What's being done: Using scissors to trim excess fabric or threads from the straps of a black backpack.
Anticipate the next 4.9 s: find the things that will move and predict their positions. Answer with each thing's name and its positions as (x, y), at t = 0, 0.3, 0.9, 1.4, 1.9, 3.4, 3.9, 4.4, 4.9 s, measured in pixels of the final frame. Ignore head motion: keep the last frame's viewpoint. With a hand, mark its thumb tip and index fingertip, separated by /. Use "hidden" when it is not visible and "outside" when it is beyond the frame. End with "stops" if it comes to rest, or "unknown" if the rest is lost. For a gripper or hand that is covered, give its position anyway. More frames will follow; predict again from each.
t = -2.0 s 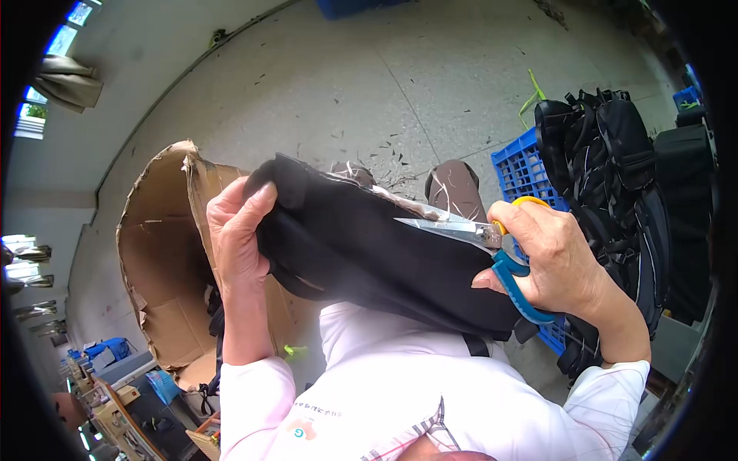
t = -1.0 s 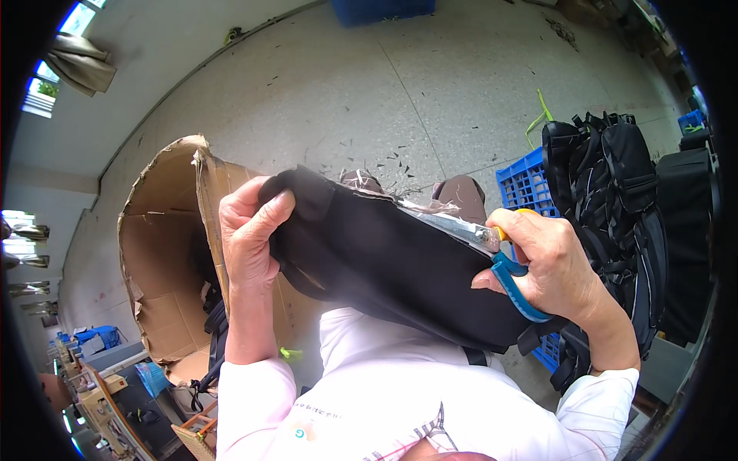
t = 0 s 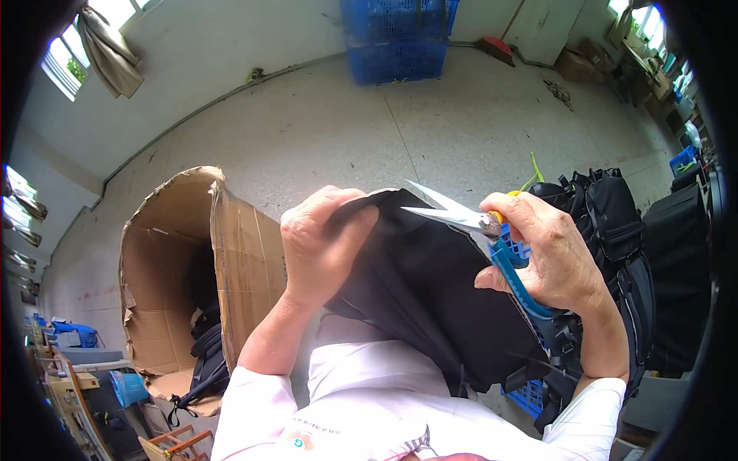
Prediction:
scissors with blue and yellow handles: (489, 226) (485, 223) (484, 215) (501, 198) (540, 104) (521, 284) (518, 280) (517, 281) (527, 267)
black backpack panel: (432, 294) (432, 296) (435, 292) (444, 290) (463, 227) (425, 286) (425, 288) (423, 295) (425, 298)
left hand: (369, 214)/(366, 205) (378, 216)/(373, 208) (390, 219)/(387, 209) (406, 216)/(402, 202) (347, 201)/(361, 185) (388, 276)/(406, 236) (385, 282)/(405, 250) (388, 290)/(409, 259) (397, 302)/(414, 262)
right hand: (472, 282)/(491, 210) (471, 279)/(490, 210) (474, 270)/(492, 208) (487, 257)/(499, 206) (516, 161)/(509, 105) (503, 322)/(524, 275) (503, 315)/(524, 271) (505, 314)/(524, 266) (509, 316)/(521, 267)

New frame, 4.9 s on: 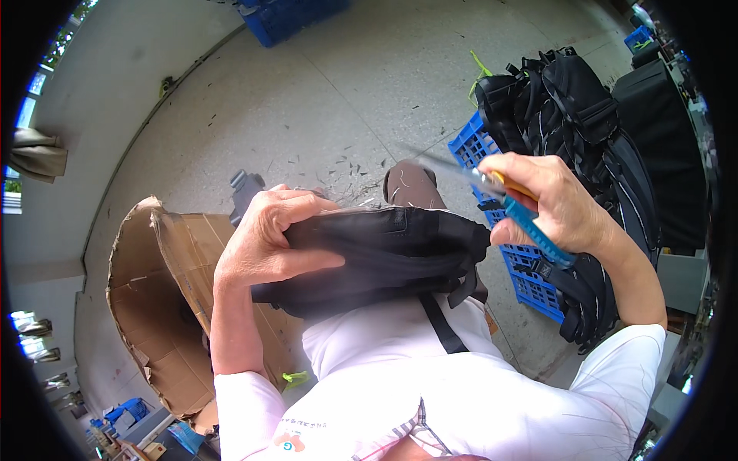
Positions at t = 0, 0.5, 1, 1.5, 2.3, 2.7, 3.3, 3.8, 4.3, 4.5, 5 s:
scissors with blue and yellow handles: (489, 184) (462, 186) (471, 179) (476, 189) (459, 192) (437, 189) (412, 188) (398, 185) (397, 188) (399, 191) (372, 189)
black backpack panel: (371, 259) (347, 256) (346, 248) (348, 249) (340, 254) (337, 257) (331, 256) (327, 258) stops
left hand: (340, 274)/(344, 221) (245, 236)/(227, 221) (229, 226)/(214, 209) (230, 225)/(216, 211) (229, 233)/(214, 218) (225, 238)/(207, 223) (224, 241)/(209, 226) (227, 240)/(214, 225) stops
right hand: (483, 253)/(483, 186) (460, 229)/(441, 192) (474, 263)/(462, 166) (484, 249)/(479, 169) (463, 245)/(469, 178) (441, 238)/(445, 166) (417, 237)/(419, 171) (403, 233)/(410, 173) (409, 242)/(404, 177) (414, 252)/(397, 171) (387, 242)/(369, 165)

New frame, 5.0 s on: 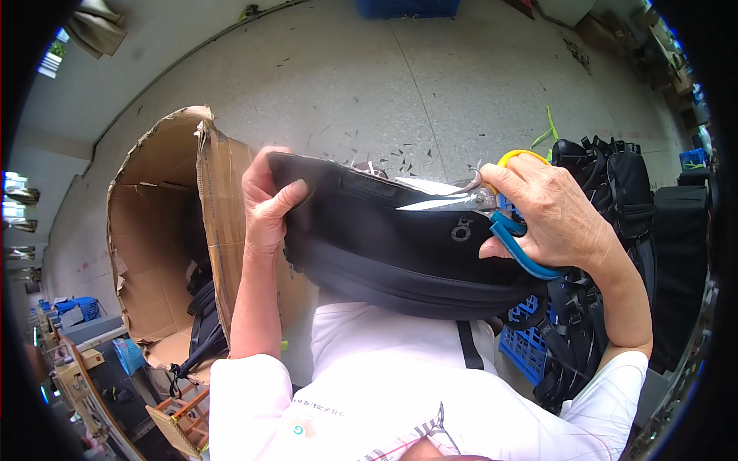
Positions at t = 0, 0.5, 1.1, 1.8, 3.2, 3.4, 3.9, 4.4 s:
scissors with blue and yellow handles: (484, 199) (479, 200) (478, 197) (470, 192) (427, 164) (401, 156) (414, 128) (616, 80)
black backpack panel: (400, 245) (399, 242) (394, 242) (392, 245) (395, 242) (407, 248) (382, 253) (102, 285)
left hand: (307, 186)/(294, 161) (310, 186)/(297, 164) (312, 187)/(297, 161) (312, 190)/(291, 165) (335, 195)/(301, 156) (355, 198)/(313, 161) (341, 185)/(323, 163) (54, 349)/(50, 333)
right hand: (477, 253)/(488, 177) (471, 245)/(490, 191) (466, 250)/(487, 189) (460, 241)/(483, 191) (421, 235)/(433, 153) (403, 232)/(410, 147) (406, 178)/(414, 107) (603, 83)/(600, 62)

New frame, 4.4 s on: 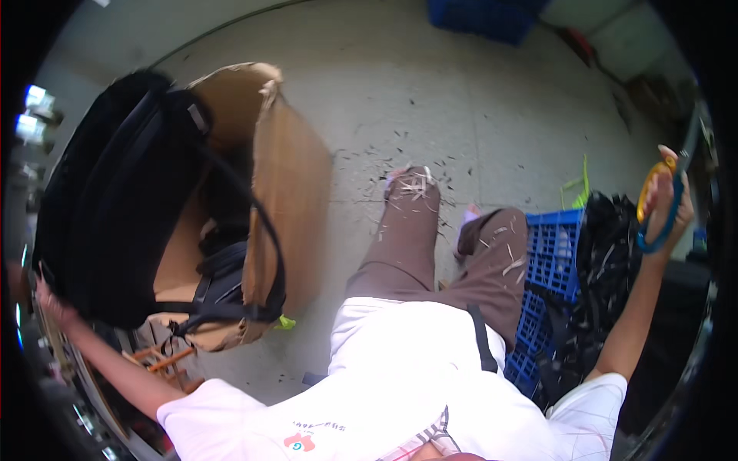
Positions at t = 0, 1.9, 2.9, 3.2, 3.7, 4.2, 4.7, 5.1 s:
scissors with blue and yellow handles: (675, 179) (618, 326) (671, 293) (625, 281) (618, 311) (616, 313) (616, 327) (610, 329)
black backpack panel: hidden (642, 281) (640, 289) (537, 311) (506, 278) (505, 282) (498, 289) (497, 293)
left hand: (46, 256)/(47, 237) (369, 204)/(359, 166) (644, 223)/(661, 154) (530, 276)/(553, 242) (520, 268)/(530, 250) (520, 270)/(535, 252) (521, 277)/(526, 259) (523, 283)/(531, 265)
right hand: (665, 178)/(667, 159) (628, 324)/(619, 328) (653, 325)/(669, 285) (608, 321)/(613, 271) (599, 357)/(612, 300) (593, 352)/(618, 306) (596, 350)/(629, 312) (598, 347)/(625, 314)

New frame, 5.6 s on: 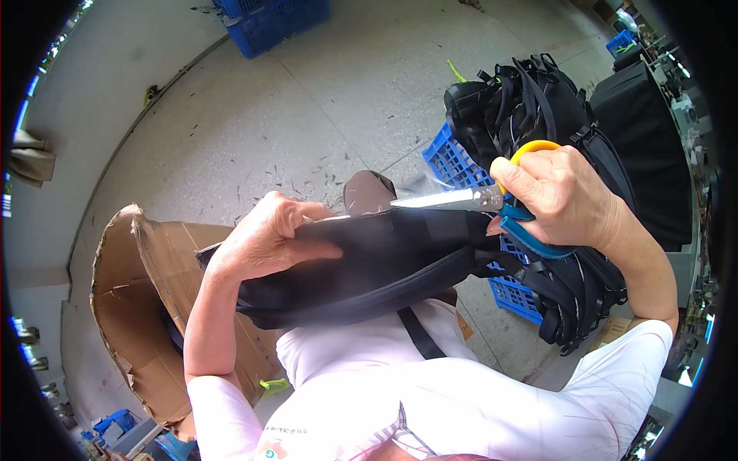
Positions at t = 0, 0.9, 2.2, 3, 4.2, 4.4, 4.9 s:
scissors with blue and yellow handles: (490, 199) (465, 189) (471, 179) (436, 195) (403, 196) (401, 197) (381, 202)
black backpack panel: (360, 265) (354, 256) (349, 260) (341, 267) (322, 272) stops
left hand: (337, 252)/(338, 226) (237, 248)/(233, 229) (230, 256)/(222, 232) (234, 262)/(222, 239) (235, 267)/(225, 246) (235, 269)/(226, 247) (237, 275)/(229, 252)
right hand: (494, 227)/(495, 169) (459, 234)/(451, 179) (479, 247)/(476, 161) (446, 254)/(447, 177) (415, 247)/(411, 177) (412, 244)/(409, 181) (397, 242)/(391, 188)

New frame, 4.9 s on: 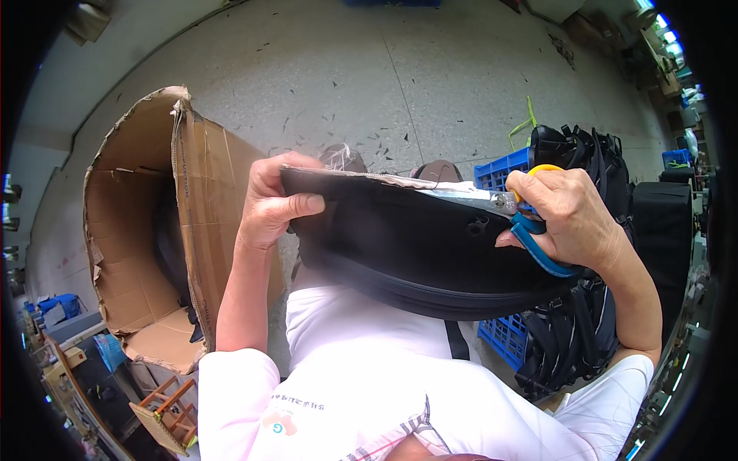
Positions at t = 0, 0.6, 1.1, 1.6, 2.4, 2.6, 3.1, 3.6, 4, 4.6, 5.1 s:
scissors with blue and yellow handles: (504, 203) (481, 201) (458, 200) (444, 198) (438, 196) (443, 189) (439, 193) (431, 183) (435, 181) (622, 150) (522, 129)
black backpack panel: (421, 248) (414, 251) (408, 254) (398, 258) (399, 259) (402, 258) (409, 263) (416, 262) (420, 264) (390, 197) (368, 87)
left hand: (321, 207)/(319, 178) (318, 215)/(318, 183) (320, 226)/(319, 194) (331, 226)/(331, 195) (341, 222)/(339, 188) (346, 218)/(340, 187) (365, 228)/(351, 193) (369, 219)/(355, 181) (384, 223)/(365, 149) (267, 173)/(257, 144) (242, 178)/(258, 148)
right hand: (500, 244)/(518, 196) (478, 242)/(499, 194) (456, 245)/(472, 190) (441, 253)/(454, 185) (434, 241)/(446, 182) (438, 247)/(446, 172) (438, 264)/(446, 180) (430, 246)/(441, 169) (427, 244)/(446, 172) (625, 178)/(595, 134) (500, 125)/(498, 114)

